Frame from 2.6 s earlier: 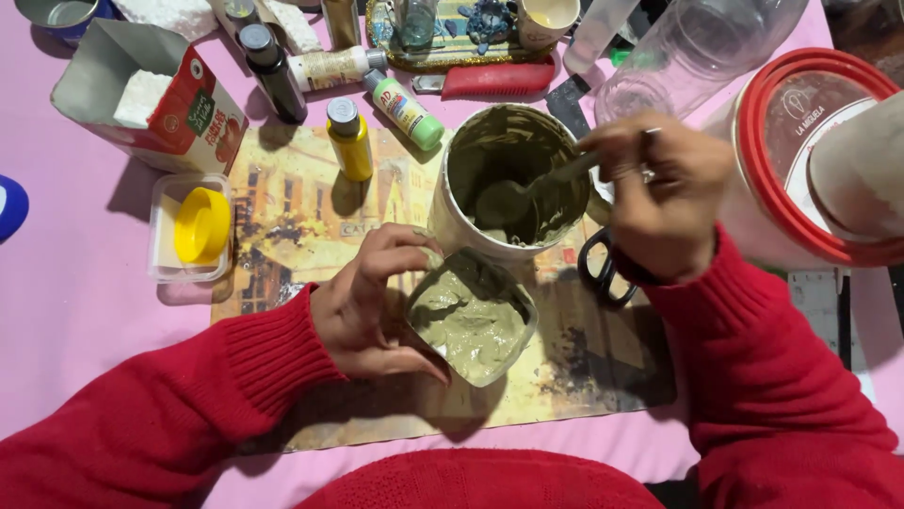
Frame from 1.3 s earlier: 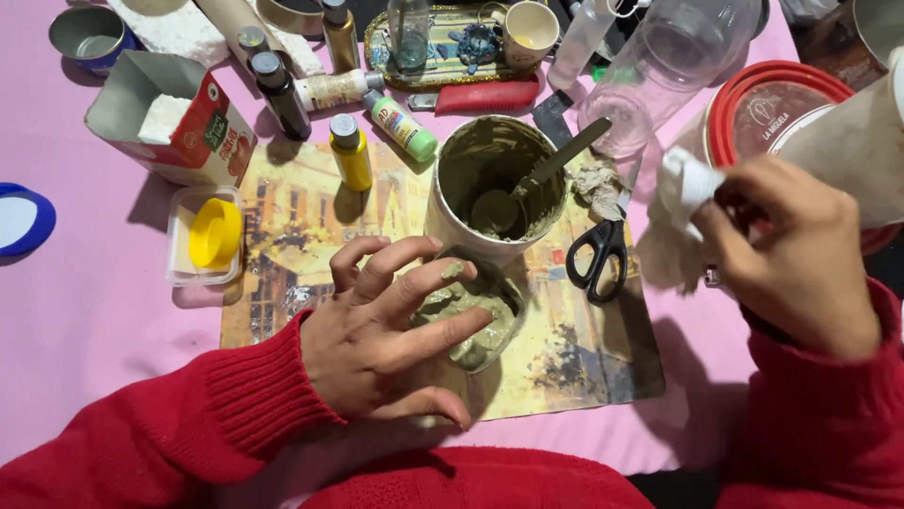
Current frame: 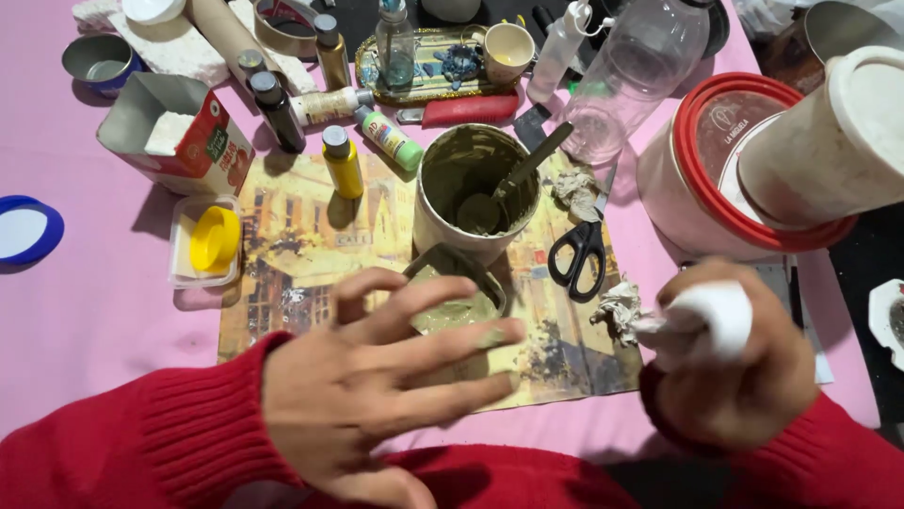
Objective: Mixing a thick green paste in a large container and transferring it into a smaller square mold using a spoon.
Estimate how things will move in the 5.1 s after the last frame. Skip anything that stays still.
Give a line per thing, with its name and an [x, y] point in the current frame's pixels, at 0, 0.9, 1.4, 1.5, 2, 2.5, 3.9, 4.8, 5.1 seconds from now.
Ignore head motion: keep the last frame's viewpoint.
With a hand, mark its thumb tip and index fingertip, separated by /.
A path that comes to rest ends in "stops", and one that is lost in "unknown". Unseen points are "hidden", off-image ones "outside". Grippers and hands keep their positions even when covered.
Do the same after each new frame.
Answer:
square mold with green paste: [455, 294] [455, 294] [456, 313] [456, 316] [468, 325] stops
crumpled white tissue: [702, 322] [585, 220] [614, 223] stops
left hand: outside/[500, 370] [411, 423]/[404, 302] [444, 370]/[417, 268] [450, 376]/[425, 269] [473, 366]/[444, 288] [469, 353]/[450, 301] [488, 383]/[443, 293] [451, 364]/[441, 284] [446, 371]/[439, 290]
right hand: [678, 333]/[655, 319] [586, 257]/[594, 210] [463, 379]/[471, 279] [485, 364]/[478, 281] [481, 381]/[473, 280] [467, 386]/[472, 291] [463, 385]/[473, 300] [481, 369]/[484, 289] [487, 370]/[484, 305]

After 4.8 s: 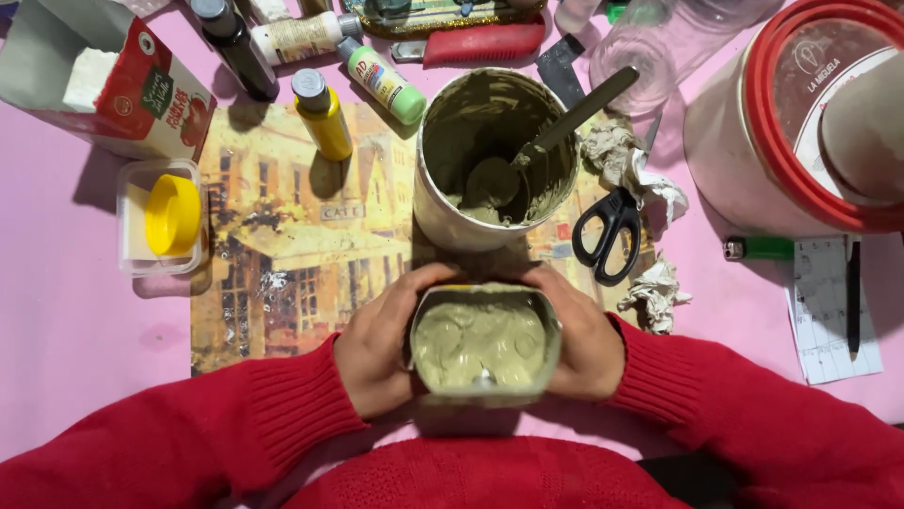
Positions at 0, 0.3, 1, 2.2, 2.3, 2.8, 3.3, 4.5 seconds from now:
left hand: [458, 361]/[447, 270] [452, 365]/[445, 272] [450, 357]/[439, 268] [464, 360]/[445, 265] [460, 360]/[437, 266] [461, 356]/[437, 257] [455, 355]/[438, 257] [460, 346]/[434, 249]
right hand: [493, 367]/[499, 277] [499, 362]/[497, 289] [498, 360]/[498, 293] [487, 364]/[485, 290] [491, 365]/[489, 290] [487, 365]/[486, 283] stops

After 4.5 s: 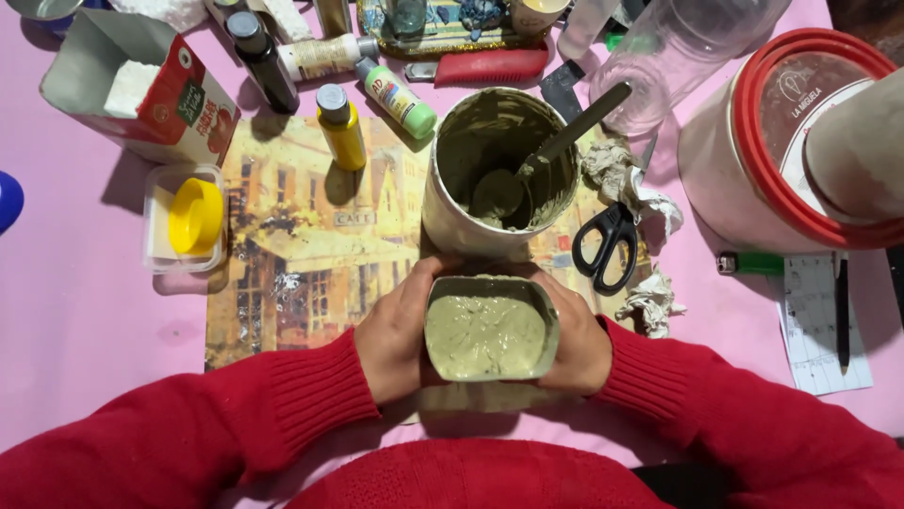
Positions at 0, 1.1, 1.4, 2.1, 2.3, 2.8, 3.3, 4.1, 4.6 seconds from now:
left hand: [467, 350]/[444, 255] [467, 354]/[450, 263] [477, 396]/[444, 254] [498, 416]/[480, 337] [500, 415]/[474, 341] [510, 412]/[471, 347] [499, 403]/[469, 349] [489, 405]/[466, 353] [482, 402]/[462, 353]
right hand: [488, 359]/[488, 287] [485, 362]/[483, 296] [484, 360]/[478, 292] [480, 368]/[473, 297] [485, 366]/[481, 294] [482, 365]/[475, 289] [486, 375]/[485, 292] [471, 383]/[468, 291] [477, 387]/[477, 290]

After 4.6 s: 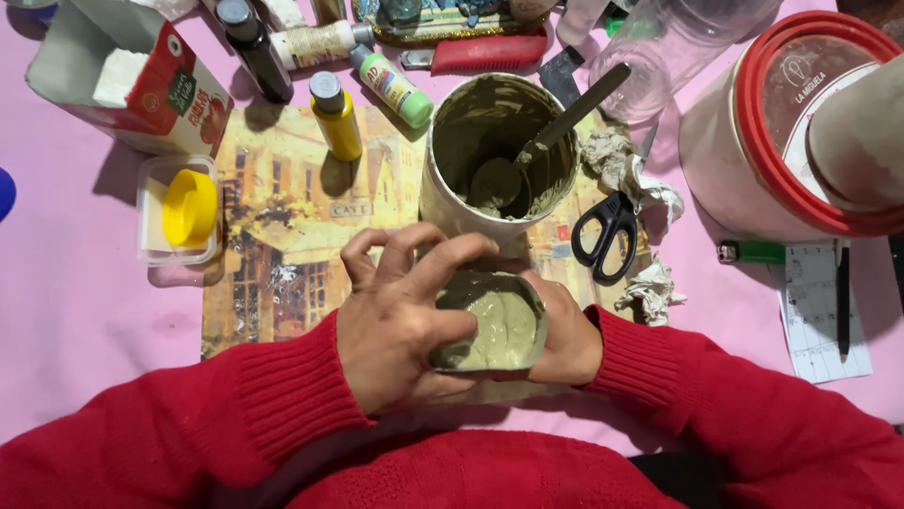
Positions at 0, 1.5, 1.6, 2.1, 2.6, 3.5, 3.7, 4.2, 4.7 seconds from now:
left hand: [479, 392]/[458, 343] [481, 385]/[463, 344] [481, 387]/[474, 315] [482, 383]/[473, 291] [492, 388]/[477, 298] [487, 389]/[479, 294] [479, 385]/[480, 292] [475, 386]/[478, 297] [495, 384]/[478, 291]
right hand: [474, 378]/[474, 280] [478, 367]/[474, 290] [479, 365]/[477, 283] [479, 365]/[478, 279] [482, 364]/[493, 291] [477, 361]/[483, 287] [476, 366]/[479, 281] [481, 364]/[492, 293] [477, 377]/[481, 257]

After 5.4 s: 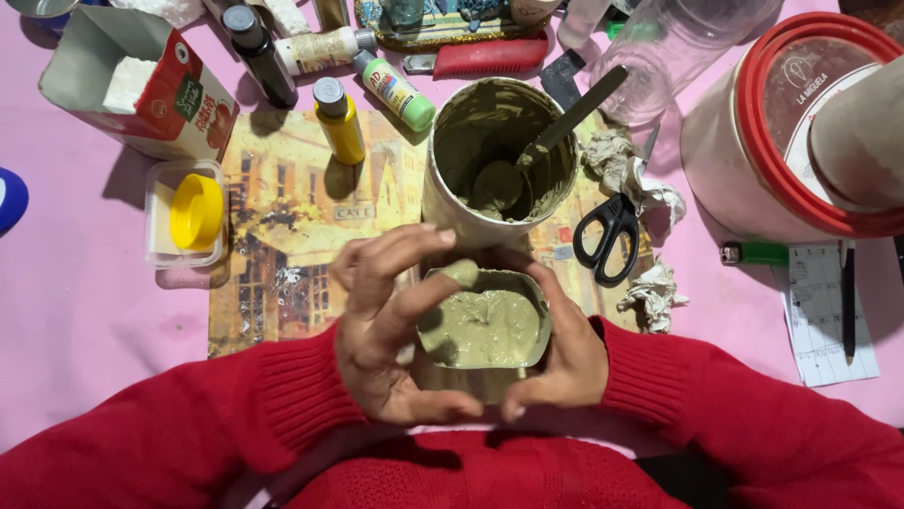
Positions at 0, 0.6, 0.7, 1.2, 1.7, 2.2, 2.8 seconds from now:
square mold with green paste: [484, 321] [485, 322] [485, 322] [487, 349] [483, 336] stops
left hand: [478, 413]/[454, 273] [450, 402]/[473, 257] [441, 401]/[462, 255] [434, 436]/[456, 293] [450, 388]/[458, 274] [450, 387]/[454, 254] [413, 400]/[401, 233]
right hand: [501, 411]/[494, 265] [557, 367]/[498, 260] [557, 375]/[510, 258] [501, 469]/[509, 271] [481, 444]/[503, 265] [482, 456]/[503, 276] [474, 426]/[502, 253]

